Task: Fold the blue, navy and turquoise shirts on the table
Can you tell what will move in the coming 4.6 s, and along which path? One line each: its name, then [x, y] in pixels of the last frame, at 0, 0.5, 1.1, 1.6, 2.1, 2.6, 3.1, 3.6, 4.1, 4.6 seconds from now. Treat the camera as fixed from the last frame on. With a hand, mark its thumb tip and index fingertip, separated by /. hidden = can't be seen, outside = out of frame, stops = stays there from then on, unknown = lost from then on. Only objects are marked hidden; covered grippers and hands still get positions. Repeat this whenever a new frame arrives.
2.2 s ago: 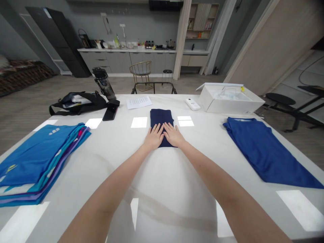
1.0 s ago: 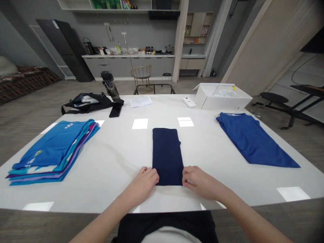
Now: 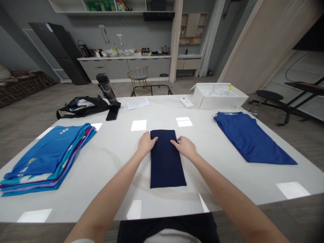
folded navy shirt: [167, 158] [166, 158] [170, 158] [218, 152] [296, 136] [250, 135] [252, 135] [258, 133] stops
left hand: [156, 137]/[150, 133] [159, 137]/[156, 135] [163, 133]/[162, 132] [212, 126]/[211, 126] [271, 111]/[265, 112] [235, 121]/[231, 124] [234, 118]/[233, 117] [262, 152]/[264, 154] [252, 158]/[253, 157] [185, 145]/[188, 144]
right hand: [172, 140]/[178, 141] [169, 143]/[172, 142] [178, 139]/[175, 135] [233, 135]/[228, 130] [304, 113]/[302, 112] [251, 126]/[253, 125] [258, 134]/[263, 137] [278, 150]/[286, 158] [279, 155]/[282, 155] [197, 138]/[197, 139]

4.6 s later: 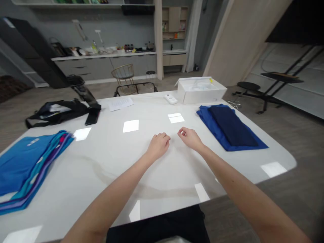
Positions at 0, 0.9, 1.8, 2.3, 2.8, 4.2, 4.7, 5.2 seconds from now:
blue Yantai marathon T-shirt: [25, 161] outside [23, 147] [117, 144] [124, 148] [135, 150] [136, 162] [139, 162]
left hand: [167, 142]/[170, 141] [35, 162]/[34, 162] [90, 146]/[94, 147] [133, 148]/[132, 139] [132, 149]/[128, 142] [134, 149]/[134, 142] [140, 153]/[143, 151] [138, 150]/[141, 151]
right hand: [179, 134]/[179, 134] [66, 157]/[66, 158] [101, 150]/[95, 141] [160, 139]/[155, 137] [158, 145]/[159, 147] [149, 143]/[150, 135] [145, 154]/[144, 155] [144, 150]/[142, 151]

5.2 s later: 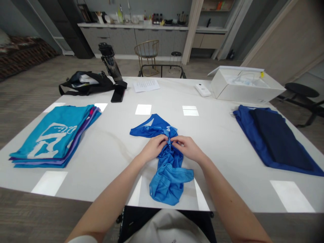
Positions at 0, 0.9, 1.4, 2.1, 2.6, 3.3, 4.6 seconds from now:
blue Yantai marathon T-shirt: [166, 154] [172, 151] [171, 153] [170, 152] [175, 153] [173, 150] [172, 130]
right hand: [173, 143]/[170, 143] [188, 149]/[194, 153] [195, 137]/[193, 136] [193, 130]/[192, 134] [233, 157]/[234, 160] [182, 128]/[182, 123] [176, 100]/[178, 98]

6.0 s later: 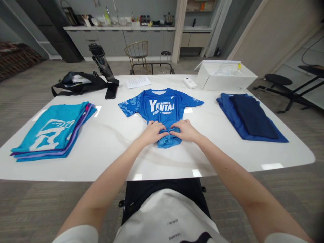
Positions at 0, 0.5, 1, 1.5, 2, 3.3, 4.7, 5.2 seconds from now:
blue Yantai marathon T-shirt: [162, 113] [161, 117] [162, 124] [163, 129] [162, 129] [166, 134] [166, 138] [165, 133]
left hand: [168, 133]/[166, 131] [156, 151]/[157, 142] [157, 163]/[156, 150] [135, 165]/[136, 156] [138, 169]/[142, 162] [149, 135]/[146, 129] [146, 98]/[143, 95] [145, 95]/[140, 93]
right hand: [170, 131]/[171, 130] [176, 146]/[174, 146] [172, 160]/[167, 147] [178, 165]/[175, 154] [180, 169]/[187, 168] [188, 130]/[191, 132] [180, 98]/[182, 96] [174, 93]/[179, 91]

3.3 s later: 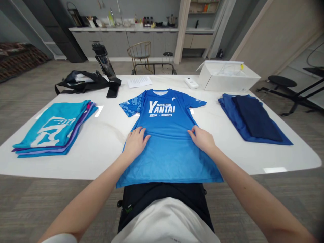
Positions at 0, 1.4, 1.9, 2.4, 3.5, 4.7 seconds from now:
left hand: [148, 135]/[146, 128] [147, 98]/[144, 94] [146, 95]/[141, 93] [147, 92]/[141, 89] [141, 94]/[138, 94] [163, 129]/[161, 120]
right hand: [189, 130]/[191, 132] [181, 98]/[183, 96] [176, 93]/[180, 92] [174, 89]/[179, 87] [185, 95]/[191, 93] [174, 127]/[176, 118]

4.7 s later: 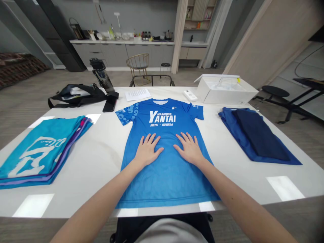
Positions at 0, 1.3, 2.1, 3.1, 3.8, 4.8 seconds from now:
left hand: [163, 148]/[161, 137] [145, 139]/[144, 131] [140, 112]/[135, 110] [154, 108]/[151, 103] [162, 140]/[159, 132] [142, 193]/[143, 177]
right hand: [174, 145]/[176, 135] [195, 133]/[193, 130] [189, 109]/[191, 108] [169, 104]/[170, 100] [178, 135]/[179, 127] [198, 194]/[195, 176]

